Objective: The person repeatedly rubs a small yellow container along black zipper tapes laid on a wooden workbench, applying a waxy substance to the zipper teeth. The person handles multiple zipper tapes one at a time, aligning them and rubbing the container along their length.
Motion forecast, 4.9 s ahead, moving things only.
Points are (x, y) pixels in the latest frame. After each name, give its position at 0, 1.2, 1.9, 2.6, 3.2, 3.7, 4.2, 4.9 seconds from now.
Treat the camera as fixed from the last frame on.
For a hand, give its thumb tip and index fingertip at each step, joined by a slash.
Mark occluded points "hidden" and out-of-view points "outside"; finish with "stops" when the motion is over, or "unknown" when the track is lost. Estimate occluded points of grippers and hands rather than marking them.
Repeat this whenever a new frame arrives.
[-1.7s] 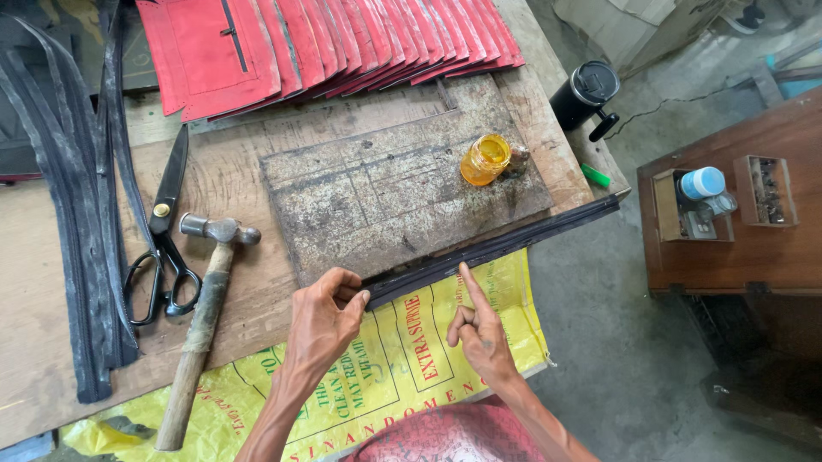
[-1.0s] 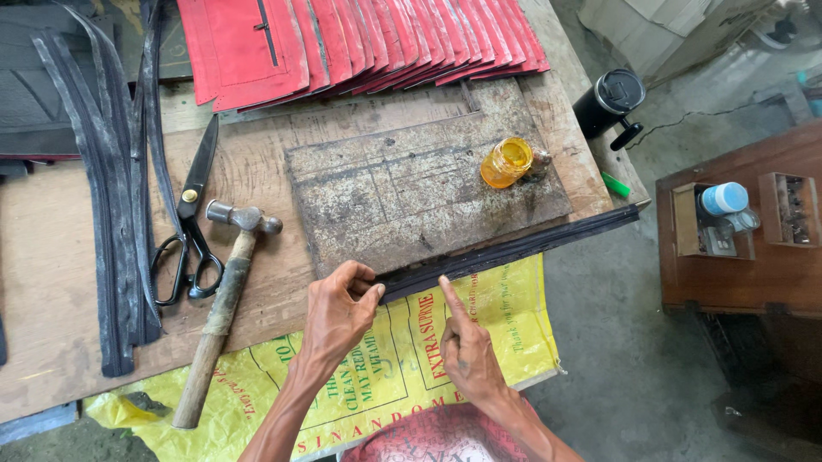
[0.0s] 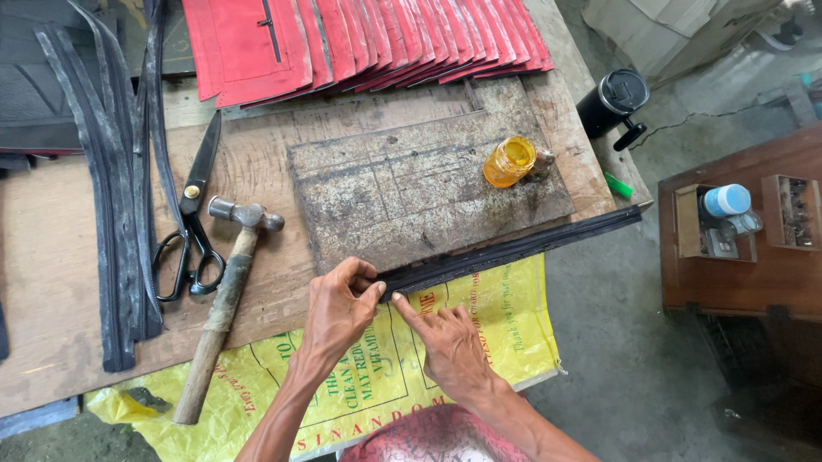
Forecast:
black zipper tape: (511, 252) (510, 252) (511, 252) (506, 253) (500, 250) (501, 254) (494, 259) (491, 259)
left hand: (380, 284)/(372, 278) (381, 286)/(373, 280) (381, 286)/(374, 279) (376, 286)/(370, 282) (361, 291)/(355, 284) (359, 296)/(354, 287) (356, 298)/(348, 288) (352, 294)/(344, 283)
right hand: (432, 339)/(399, 296) (485, 315)/(463, 273) (435, 337)/(401, 296) (546, 238)/(522, 223) (557, 163)/(527, 159) (653, 230)/(655, 202) (621, 256)/(635, 229) (581, 268)/(572, 247)

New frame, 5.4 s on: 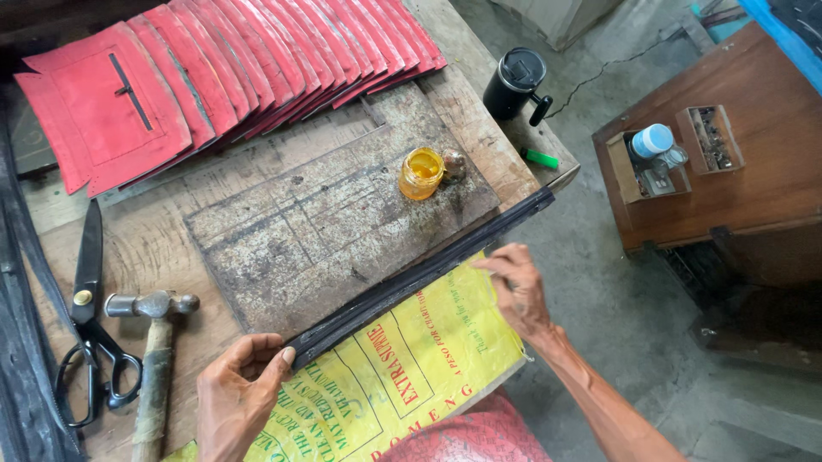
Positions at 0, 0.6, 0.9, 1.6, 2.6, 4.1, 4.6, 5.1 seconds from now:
black zipper tape: (426, 271) (430, 269) (429, 269) (424, 269) (417, 271) (414, 278) (411, 277) (412, 270)
right hand: (492, 272)/(475, 259) (490, 271)/(474, 249) (483, 273)/(465, 256) (463, 167)/(432, 169) (473, 309)/(464, 252) (376, 368)/(338, 333) (397, 366)/(365, 317) (384, 305)/(361, 307)

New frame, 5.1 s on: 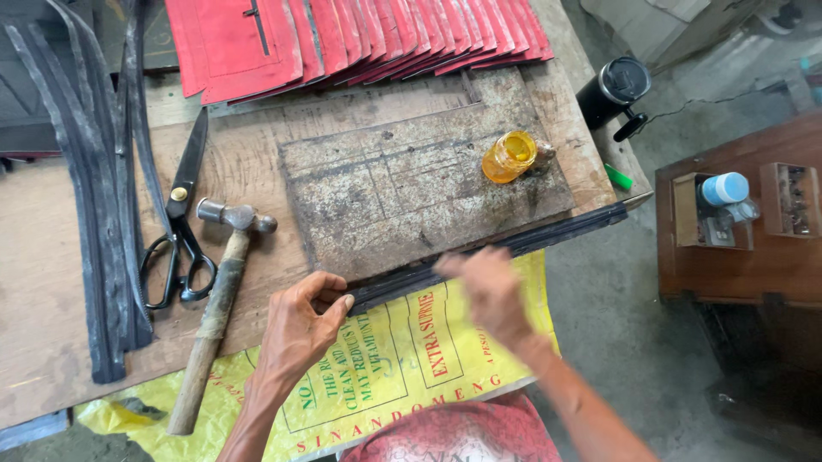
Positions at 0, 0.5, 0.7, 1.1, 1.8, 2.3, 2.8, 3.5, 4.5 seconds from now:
black zipper tape: (495, 249) (491, 254) (491, 253) (491, 254) (488, 258) (493, 256) (501, 254) (454, 117) (439, 147)
left hand: (348, 298)/(342, 285) (350, 299)/(342, 287) (351, 298)/(343, 286) (350, 298)/(344, 286) (349, 298)/(344, 286) (350, 297)/(345, 284) (354, 301)/(348, 290) (274, 153)/(270, 146) (62, 209)/(48, 204)
right hand: (460, 275)/(440, 270) (550, 176)/(519, 161) (565, 164)/(532, 157) (557, 192)/(530, 197) (445, 347)/(434, 281) (418, 325)/(392, 304) (634, 216)/(658, 195) (627, 82)/(661, 48) (526, 211)/(554, 180)

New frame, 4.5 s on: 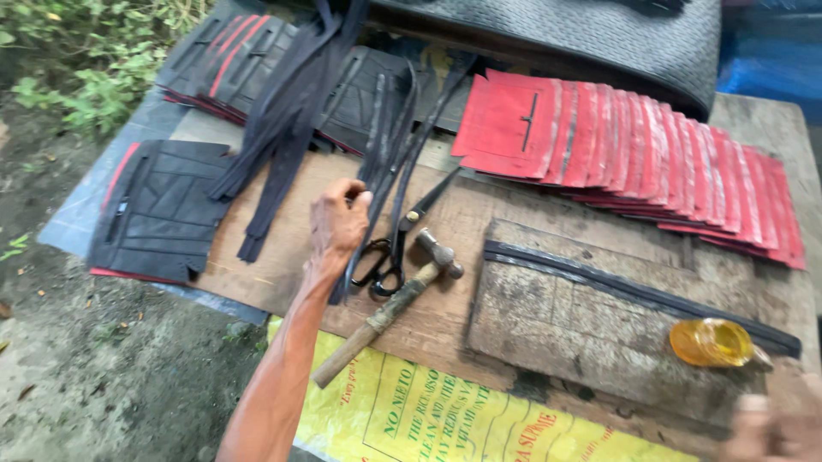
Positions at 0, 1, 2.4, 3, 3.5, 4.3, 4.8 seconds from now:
black zipper tape: hidden (302, 74) (717, 422) (661, 412) stops
left hand: (371, 197)/(366, 190) (246, 102)/(243, 96) (555, 360)/(560, 354) (532, 361)/(526, 350) (526, 359)/(521, 352) stops
right hand: (721, 407)/(779, 397) (551, 353)/(577, 321) outside outside outside outside outside

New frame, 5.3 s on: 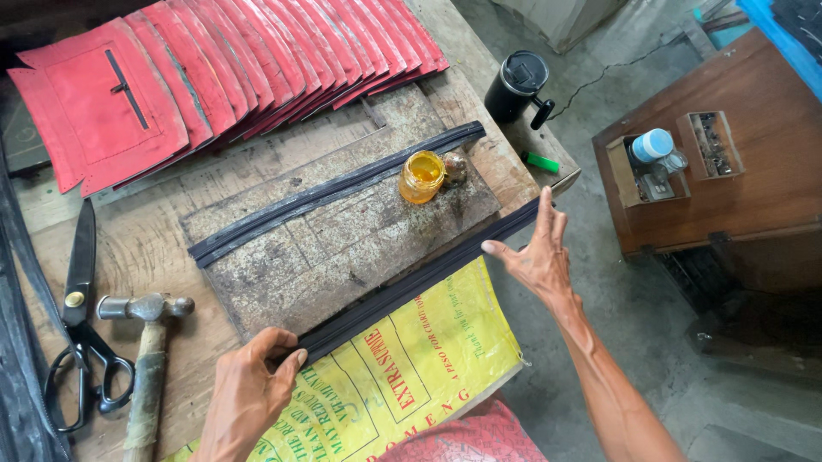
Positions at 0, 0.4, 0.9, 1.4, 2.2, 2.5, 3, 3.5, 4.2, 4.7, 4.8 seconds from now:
right hand: (483, 248)/(551, 187) (474, 247)/(536, 189) (468, 254)/(537, 185) (431, 274)/(451, 233) (397, 298)/(428, 239) (395, 302)/(412, 259) (480, 265)/(481, 233) (570, 202)/(597, 172) (453, 190)/(423, 179) (468, 193)/(435, 174) (469, 197)/(436, 188)

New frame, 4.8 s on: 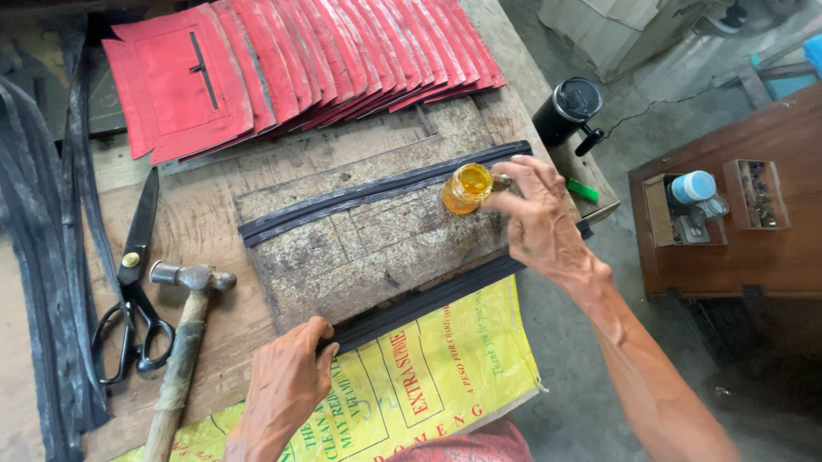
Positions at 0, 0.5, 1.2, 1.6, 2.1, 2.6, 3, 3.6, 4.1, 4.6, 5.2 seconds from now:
right hand: (519, 216)/(488, 204) (611, 255)/(607, 232) (589, 266)/(589, 241) (585, 268)/(583, 243) (573, 277)/(565, 250) (565, 282)/(555, 256) (538, 294)/(522, 269) (532, 294)/(519, 275) (515, 300)/(497, 284) (502, 209)/(469, 184) (521, 204)/(486, 191)

